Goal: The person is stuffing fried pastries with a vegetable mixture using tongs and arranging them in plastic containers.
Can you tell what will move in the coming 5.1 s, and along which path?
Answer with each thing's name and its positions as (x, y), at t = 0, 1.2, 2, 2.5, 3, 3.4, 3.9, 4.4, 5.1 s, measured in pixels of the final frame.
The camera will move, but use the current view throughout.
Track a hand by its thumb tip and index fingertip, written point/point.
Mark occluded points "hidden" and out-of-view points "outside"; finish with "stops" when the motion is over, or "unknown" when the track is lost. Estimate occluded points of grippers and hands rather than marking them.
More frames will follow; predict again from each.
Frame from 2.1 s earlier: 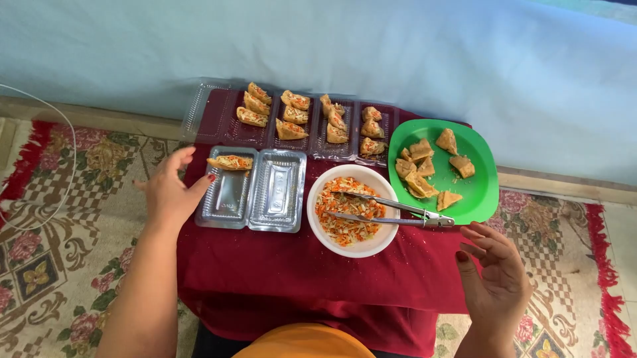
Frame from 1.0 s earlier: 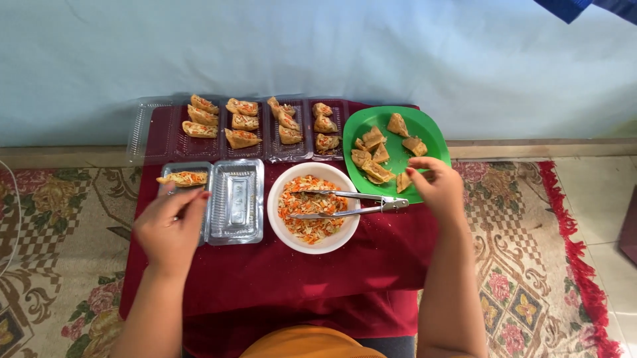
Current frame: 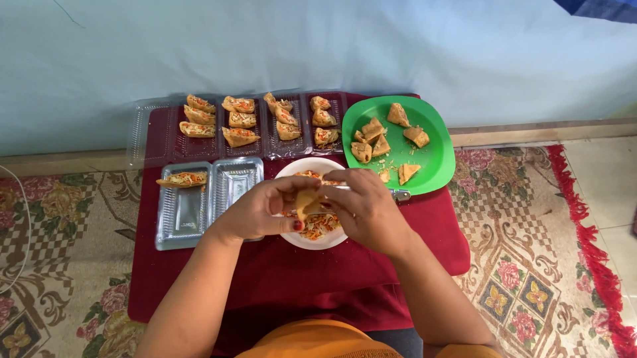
metal tongs: (373, 198) (326, 207) (329, 169) (385, 203) (366, 209) (390, 210) (383, 228) (392, 223) (365, 217)
fried pastry pocket: (308, 201) (277, 177) (274, 174) (272, 173) (274, 176) (273, 178) (276, 182) (281, 185) (283, 187)
left hand: (304, 229)/(318, 186) (291, 202)/(268, 153) (287, 194)/(255, 153) (289, 193)/(254, 153) (292, 198)/(261, 154) (291, 201)/(255, 153) (295, 203)/(261, 156) (297, 206)/(265, 162) (302, 209)/(271, 167)
right hand: (330, 197)/(318, 191) (327, 225)/(316, 194) (315, 191)/(322, 161) (364, 225)/(374, 196) (340, 226)/(353, 202) (378, 228)/(402, 204) (360, 235)/(387, 220) (370, 226)/(396, 219) (344, 219)/(382, 214)

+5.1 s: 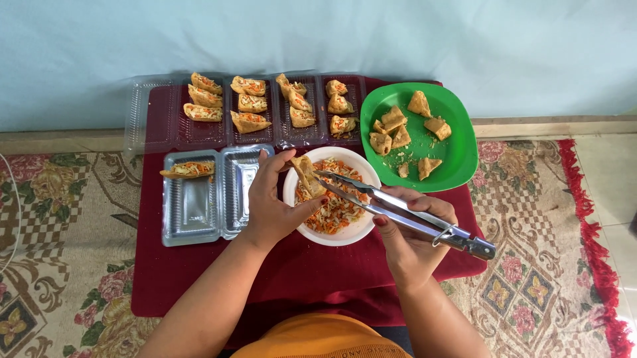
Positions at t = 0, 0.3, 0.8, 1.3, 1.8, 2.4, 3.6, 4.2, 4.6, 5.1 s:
metal tongs: (400, 212) (409, 215) (389, 223) (385, 221) (427, 218) (389, 223) (422, 232) (428, 209) (424, 203) (452, 212)
fried pastry pocket: (308, 176) (309, 177) (309, 176) (311, 175) (307, 174) (297, 166) (302, 188) (308, 205) (307, 205) (305, 194)
left hand: (327, 199)/(295, 153) (329, 200)/(296, 150) (328, 197)/(301, 156) (329, 201)/(301, 151) (324, 198)/(301, 167) (311, 191)/(291, 155) (299, 219)/(301, 159) (294, 230)/(315, 184) (293, 230)/(314, 183) (295, 232)/(308, 170)
right hand: (379, 214)/(419, 210) (386, 220)/(427, 211) (353, 223)/(389, 218) (350, 218)/(385, 216) (398, 226)/(434, 211) (363, 228)/(388, 217) (394, 240)/(423, 231) (410, 239)/(435, 213) (403, 232)/(427, 205) (435, 237)/(470, 210)

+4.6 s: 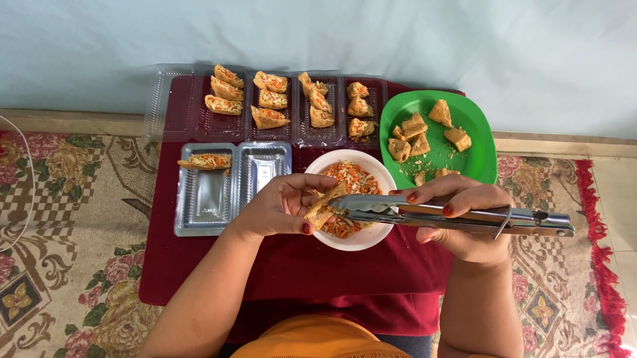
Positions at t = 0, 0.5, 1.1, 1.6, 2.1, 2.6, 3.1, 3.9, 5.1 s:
metal tongs: (448, 215) (474, 226) (448, 219) (429, 238) (435, 229) (401, 241) (420, 242) (437, 260) (424, 250)
fried pastry pocket: (324, 206) (323, 195) (318, 180) (320, 176) (312, 170) (309, 167) (315, 181) (321, 203) (318, 217)
left hand: (309, 230)/(332, 184) (310, 232)/(327, 171) (324, 209)/(311, 158) (332, 205)/(308, 158) (322, 197)/(302, 146) (299, 180)/(313, 144) (300, 200)/(320, 163) (303, 227)/(328, 182) (296, 234)/(330, 200)
right hand: (424, 242)/(452, 217) (455, 250)/(494, 226) (429, 233)/(459, 213) (396, 243)/(442, 236) (406, 234)/(450, 231) (372, 236)/(394, 235) (388, 240)/(414, 239) (404, 274)/(450, 263) (390, 268)/(419, 250)

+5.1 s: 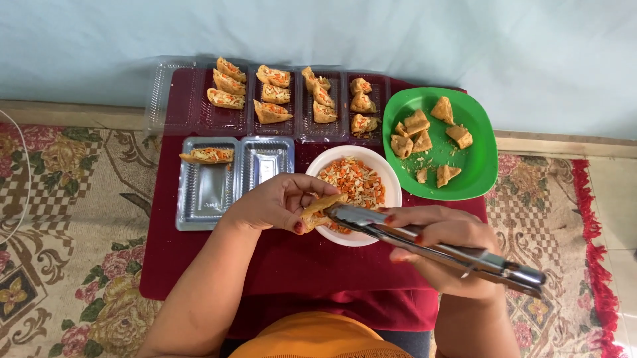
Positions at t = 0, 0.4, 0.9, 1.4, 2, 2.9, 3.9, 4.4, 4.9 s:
metal tongs: (430, 247) (417, 235) (384, 233) (457, 252) (438, 250) (399, 241) (419, 239) (401, 232) (400, 230)
fried pastry pocket: (321, 211) (318, 181) (317, 184) (318, 199) (319, 204) (316, 196) stops
left hand: (299, 228)/(333, 194) (303, 209)/(323, 162) (304, 208)/(323, 162) (296, 218)/(326, 180) (298, 224)/(329, 185) (295, 212)/(325, 174) (297, 212)/(326, 173) stops
right hand: (395, 264)/(426, 246) (390, 249)/(419, 230) (357, 232)/(378, 230) (426, 266)/(473, 252) (406, 270)/(446, 249) (374, 245)/(393, 239) (392, 248)/(415, 233) (373, 225)/(395, 229) (370, 227)/(393, 226)

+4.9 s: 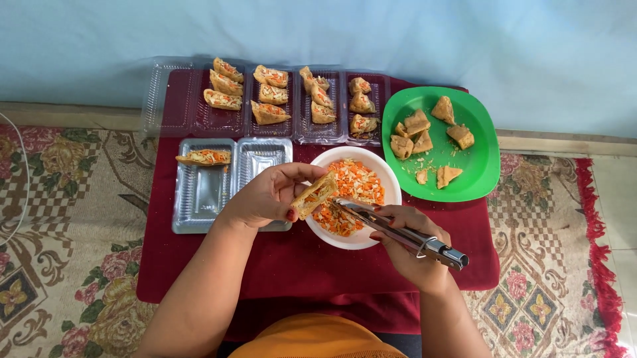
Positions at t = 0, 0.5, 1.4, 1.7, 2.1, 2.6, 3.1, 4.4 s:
metal tongs: (398, 231) (451, 254) (445, 258) (408, 228) (396, 221) (458, 248) (438, 248) (408, 243)
left hand: (297, 216)/(322, 174) (291, 221)/(323, 182) (292, 222)/(326, 182) (295, 214)/(322, 170) (297, 212)/(319, 168) (297, 221)/(327, 182) (299, 228)/(330, 186) (300, 214)/(318, 164)
right hand: (369, 227)/(392, 226) (421, 268)/(464, 256) (414, 279)/(459, 257) (379, 243)/(406, 222) (367, 226)/(393, 215) (428, 265)/(474, 248) (412, 272)/(445, 249) (378, 245)/(404, 241)

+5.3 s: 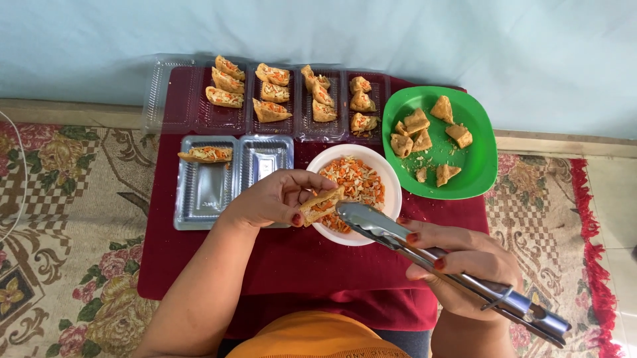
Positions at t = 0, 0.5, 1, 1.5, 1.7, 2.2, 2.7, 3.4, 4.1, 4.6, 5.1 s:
metal tongs: (448, 267) (448, 265) (438, 259) (439, 258) (447, 262) (431, 257) (419, 221) (411, 234) (403, 186) (429, 207) (373, 203)
fried pastry pocket: (321, 205) (323, 210) (323, 213) (324, 212) (324, 210) (323, 210) (316, 170) stops
left hand: (298, 222)/(330, 187) (302, 228)/(331, 194) (302, 230)/(334, 197) (301, 229)/(333, 196) (303, 231)/(334, 195) (303, 231)/(333, 193) (313, 203)/(316, 142) (321, 200)/(312, 134) stops
right hand: (405, 278)/(445, 268) (406, 276)/(442, 266) (389, 270)/(422, 257) (392, 268)/(427, 254) (405, 279)/(440, 262) (385, 265)/(417, 252) (388, 236)/(402, 212) (372, 250)/(398, 229) (367, 197)/(400, 172) (387, 223)/(421, 191) (341, 205)/(355, 191)

